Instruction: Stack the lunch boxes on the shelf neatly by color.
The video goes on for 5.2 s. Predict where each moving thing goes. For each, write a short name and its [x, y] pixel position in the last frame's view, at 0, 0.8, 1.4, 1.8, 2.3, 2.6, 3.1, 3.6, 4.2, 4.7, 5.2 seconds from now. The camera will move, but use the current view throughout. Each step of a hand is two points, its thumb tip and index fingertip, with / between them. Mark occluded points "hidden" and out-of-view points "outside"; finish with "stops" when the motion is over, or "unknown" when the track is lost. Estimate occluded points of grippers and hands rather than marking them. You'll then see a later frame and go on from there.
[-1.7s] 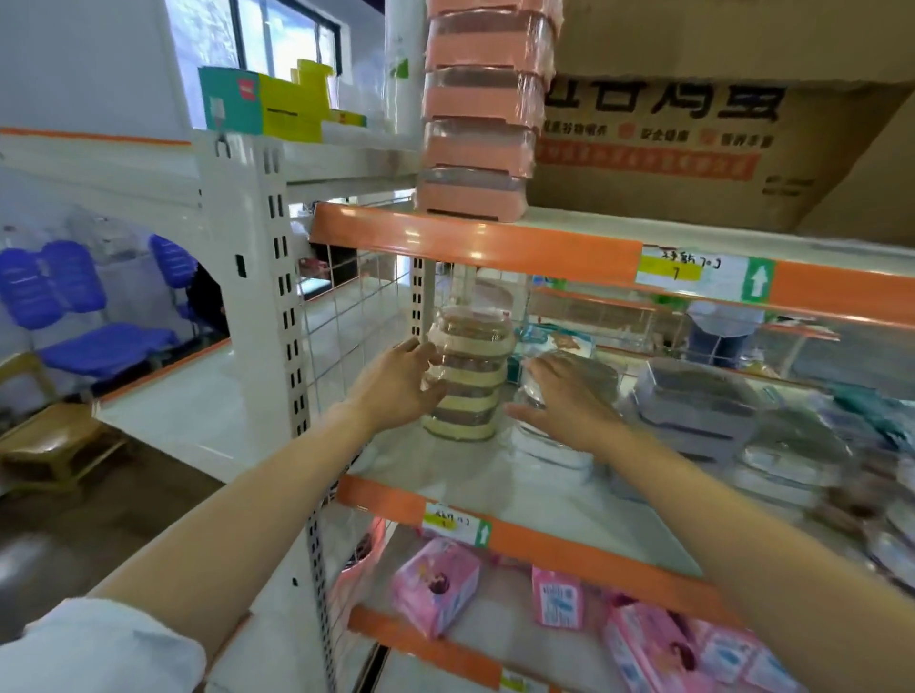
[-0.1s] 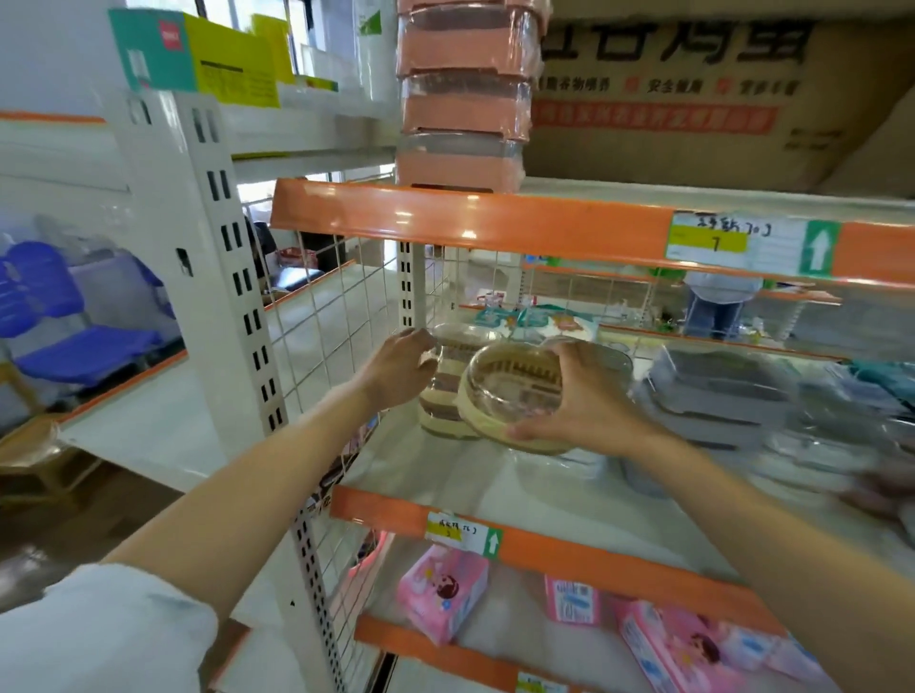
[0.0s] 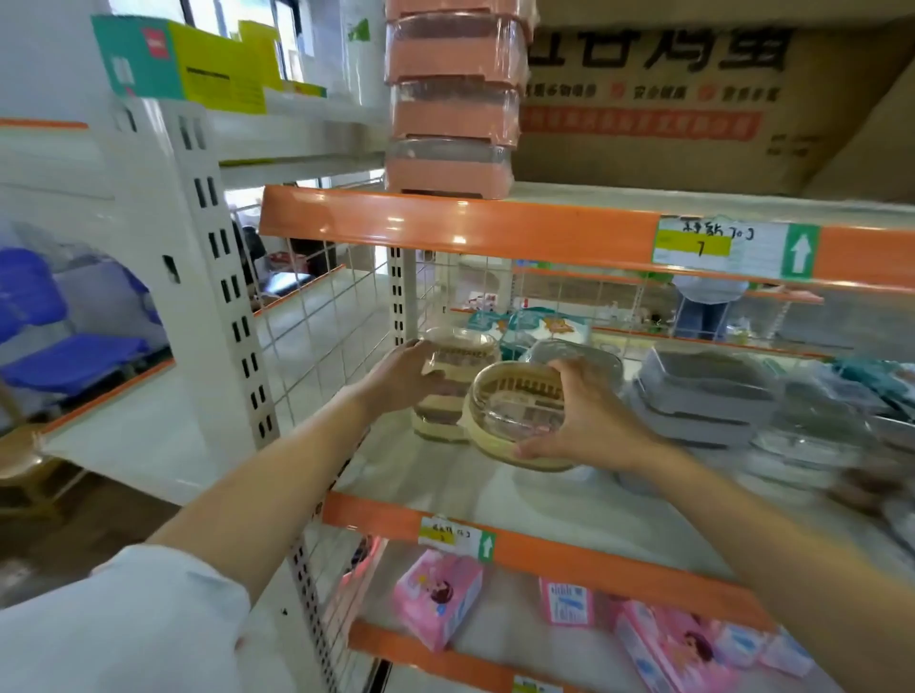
yellow lunch box with clear lid: [520, 414] [530, 388] [558, 419] [593, 514] [749, 333] [827, 76] [740, 89] [654, 114] [626, 118] [619, 119] [615, 118]
yellow lunch box with clear lid: [460, 354] [456, 372] [453, 383] [452, 426] [466, 272] [572, 99] [621, 185] [624, 188] [616, 186] stops
right hand: [506, 451]/[536, 359] [517, 421]/[550, 335] [541, 456]/[577, 350] [580, 576]/[611, 397] [747, 417]/[783, 205] [813, 105]/[834, 63] [764, 32]/[786, 32] [665, 73]/[719, 73] [645, 112]/[687, 77] [639, 132]/[682, 81] [640, 120]/[679, 77]

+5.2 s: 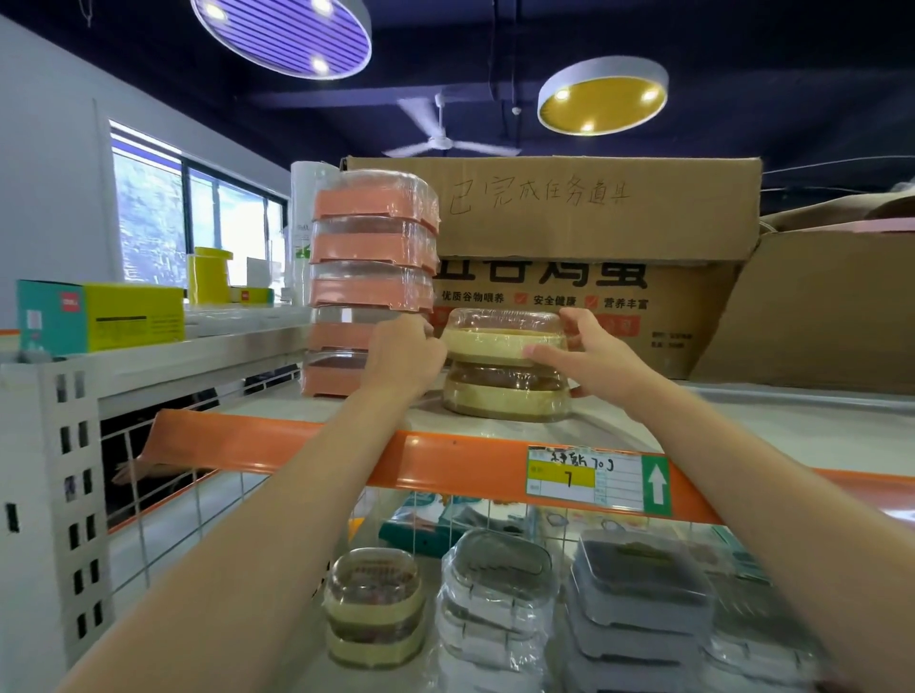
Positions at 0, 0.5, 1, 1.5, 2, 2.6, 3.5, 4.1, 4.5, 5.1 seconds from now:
yellow lunch box with clear lid: [375, 587] [375, 587] [375, 587] [375, 587] [375, 587] [375, 587] [375, 587] [376, 587] [367, 595] outside
left hand: [427, 343]/[441, 345] [487, 364]/[464, 347] [486, 350]/[453, 358] [487, 348]/[454, 364] [480, 346]/[454, 356] [432, 369]/[427, 346] [300, 636]/[313, 596] [302, 603]/[306, 589] [299, 582]/[306, 569] [332, 594]/[331, 600]
right hand: [521, 344]/[554, 306] [526, 345]/[569, 323] [521, 349]/[557, 331] [530, 349]/[563, 330] [533, 350]/[559, 327] [533, 375]/[549, 315] [340, 655]/[367, 596] [339, 611]/[386, 535] [334, 641]/[372, 548] outside/[366, 638]

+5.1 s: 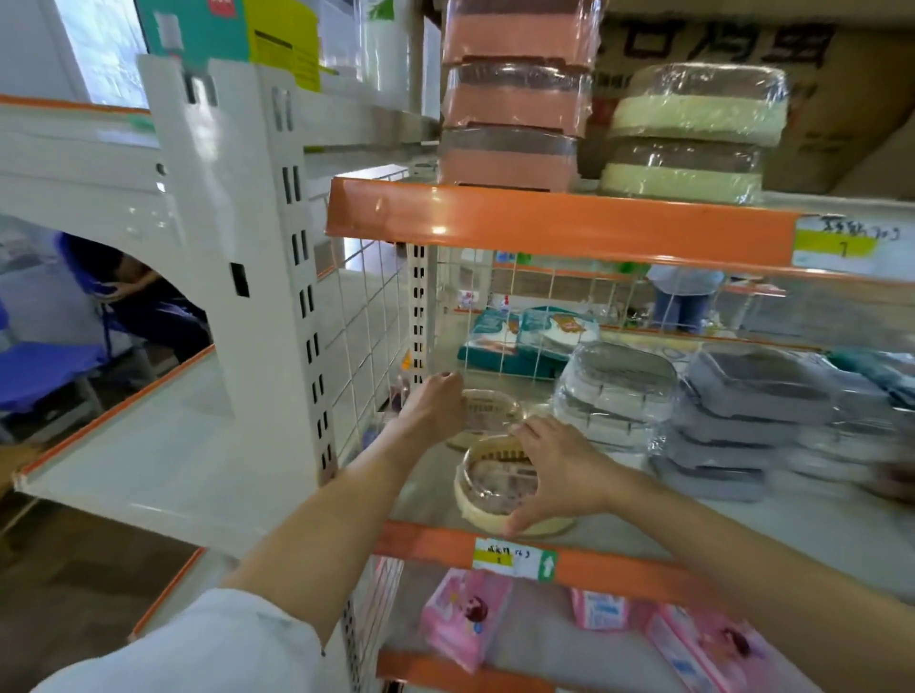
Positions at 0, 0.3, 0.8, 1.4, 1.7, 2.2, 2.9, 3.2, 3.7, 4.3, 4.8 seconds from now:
yellow lunch box with clear lid: [508, 487] [550, 493] [565, 490] [610, 517] [702, 567] outside outside outside [738, 19] [740, 22] [748, 23]
yellow lunch box with clear lid: [483, 419] [487, 420] [485, 425] [488, 453] [526, 468] [701, 471] outside outside outside outside outside
left hand: [460, 394]/[457, 399] [489, 412]/[486, 394] [500, 443]/[480, 387] [518, 481]/[486, 414] [566, 507]/[517, 422] [811, 519]/[640, 426] outside outside outside outside outside
right hand: [497, 528]/[506, 426] [537, 535]/[546, 426] [550, 527]/[561, 427] [599, 569]/[603, 445] [703, 651]/[686, 470] outside/[904, 402] outside outside outside [785, 20]/outside outside

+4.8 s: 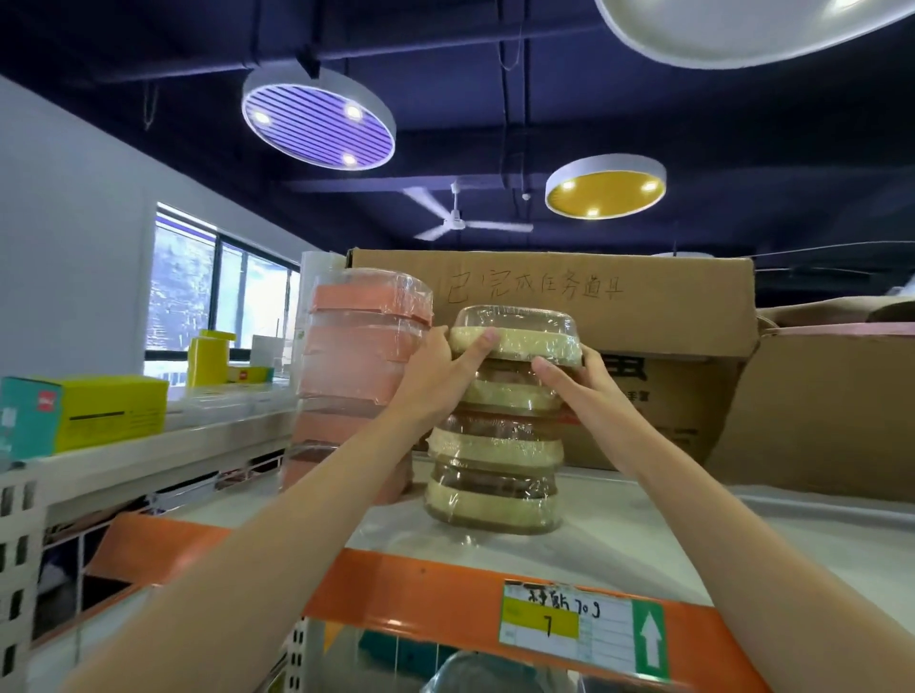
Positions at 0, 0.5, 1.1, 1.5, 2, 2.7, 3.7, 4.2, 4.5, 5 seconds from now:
left hand: [498, 327]/[458, 331] [491, 341]/[461, 350] [488, 377]/[459, 347] [478, 380]/[452, 358] [466, 441]/[457, 418] outside outside/[368, 688] outside outside outside
right hand: [528, 361]/[552, 336] [528, 354]/[548, 339] [515, 387]/[540, 345] [521, 386]/[549, 361] [531, 477]/[545, 416] outside outside/[466, 665] outside outside outside

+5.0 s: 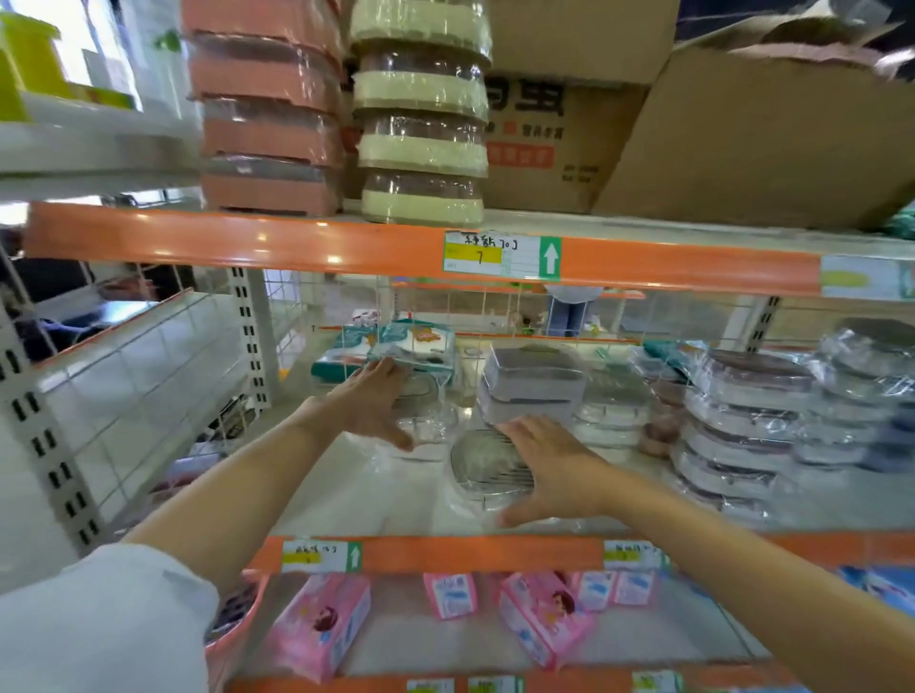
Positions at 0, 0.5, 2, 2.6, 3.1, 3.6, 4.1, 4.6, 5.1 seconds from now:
white lunch box in plastic wrap: [493, 470] [471, 515] [579, 217] stops
white lunch box in plastic wrap: [410, 404] [344, 413] [578, 137] [602, 172] [596, 170] [586, 173] [575, 170] stops
left hand: [420, 443]/[412, 368] [370, 479]/[338, 361] [597, 165]/[578, 95] [642, 158]/[593, 111] [601, 168]/[540, 161] [594, 192]/[532, 177] [561, 190]/[521, 158] [557, 196]/[544, 189] [556, 224]/[535, 209]
right hand: [492, 517]/[495, 418] [482, 605]/[463, 436] [583, 206]/[578, 183] [647, 135]/[617, 134] [632, 156]/[636, 132] [609, 189]/[617, 137] [601, 186]/[607, 133] [600, 197]/[610, 140] [575, 223]/[571, 172]

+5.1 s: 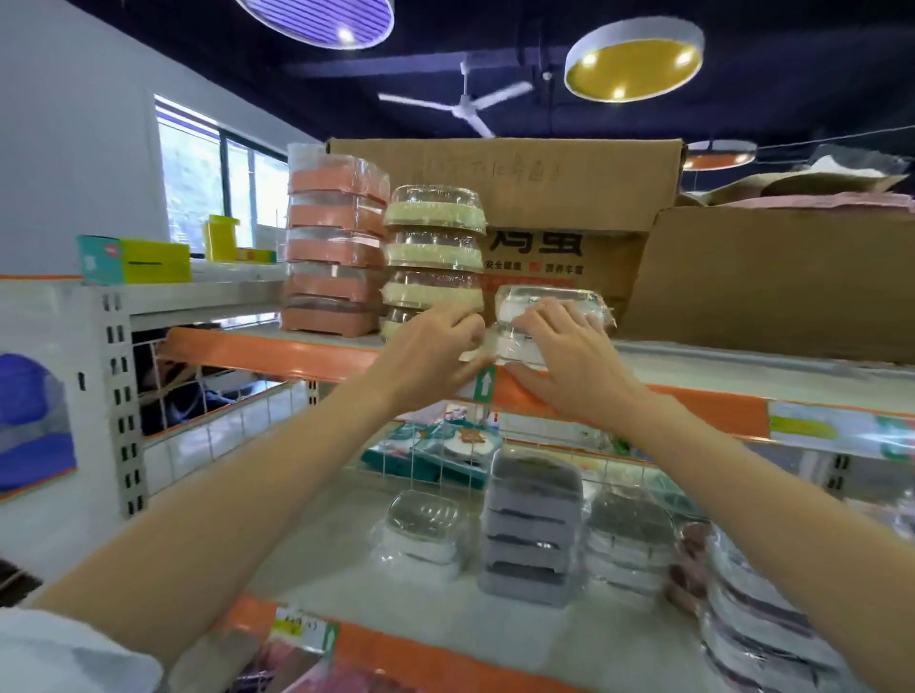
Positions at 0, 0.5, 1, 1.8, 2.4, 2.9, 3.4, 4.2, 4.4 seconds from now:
white lunch box in plastic wrap: [425, 522] [425, 522] [411, 515] [418, 587] [477, 627] [510, 647] [543, 584] [586, 263] [564, 258]
white lunch box in plastic wrap: [422, 557] [422, 557] [422, 557] [428, 533] [437, 567] [412, 565] [394, 499] [525, 193] [544, 197]
left hand: [492, 357]/[476, 344] [389, 519]/[392, 491] [356, 530]/[370, 497] [399, 519]/[408, 491] [422, 584]/[430, 533] [420, 605]/[402, 558] [415, 575]/[394, 477] [540, 203]/[517, 156] [554, 204]/[532, 162]
right hand: [504, 357]/[508, 317] [441, 554]/[447, 508] [399, 545]/[429, 489] [408, 623]/[436, 536] [466, 667]/[496, 596] outside/[532, 588] [557, 690]/[568, 508] [583, 294]/[604, 221] [564, 278]/[597, 219]

